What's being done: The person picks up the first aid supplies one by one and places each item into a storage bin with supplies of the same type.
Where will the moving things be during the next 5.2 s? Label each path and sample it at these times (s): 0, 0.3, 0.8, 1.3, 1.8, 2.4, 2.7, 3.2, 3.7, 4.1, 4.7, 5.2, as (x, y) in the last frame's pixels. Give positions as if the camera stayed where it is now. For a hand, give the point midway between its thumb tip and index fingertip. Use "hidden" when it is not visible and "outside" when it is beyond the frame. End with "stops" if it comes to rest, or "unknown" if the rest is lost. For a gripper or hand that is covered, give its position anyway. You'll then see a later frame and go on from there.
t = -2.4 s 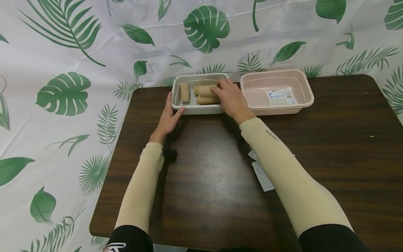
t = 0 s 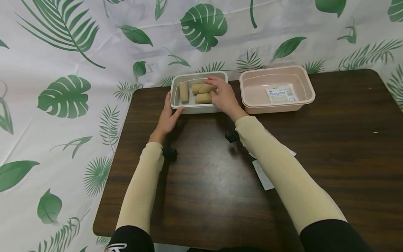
puffy white gauze packet: hidden hidden hidden hidden hidden (268, 152) (268, 152) (268, 152) (268, 152) (269, 152) (268, 149) (270, 129)
right hand: (211, 85) (215, 86) (219, 89) (217, 86) (224, 87) (244, 107) (258, 124) (269, 149) (269, 155) (270, 153) (269, 151) (272, 131)

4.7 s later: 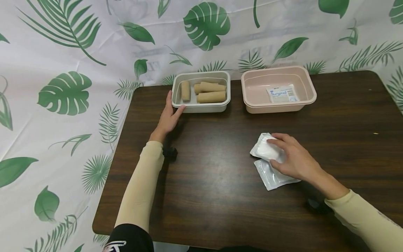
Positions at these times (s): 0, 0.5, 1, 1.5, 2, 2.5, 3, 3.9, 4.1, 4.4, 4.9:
puffy white gauze packet: (269, 149) (273, 128) (275, 96) (269, 85) (264, 91) (263, 96) stops
right hand: (271, 151) (274, 130) (278, 99) (273, 87) (268, 91) (266, 92) (268, 99) (271, 170) (272, 174) stops

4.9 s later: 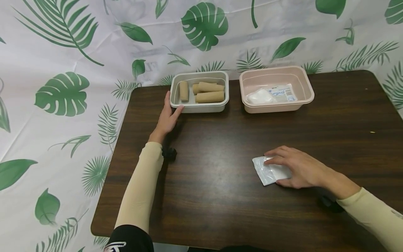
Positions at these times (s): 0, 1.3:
flat shiny gauze packet: (274, 168) (281, 113)
right hand: (271, 174) (281, 120)

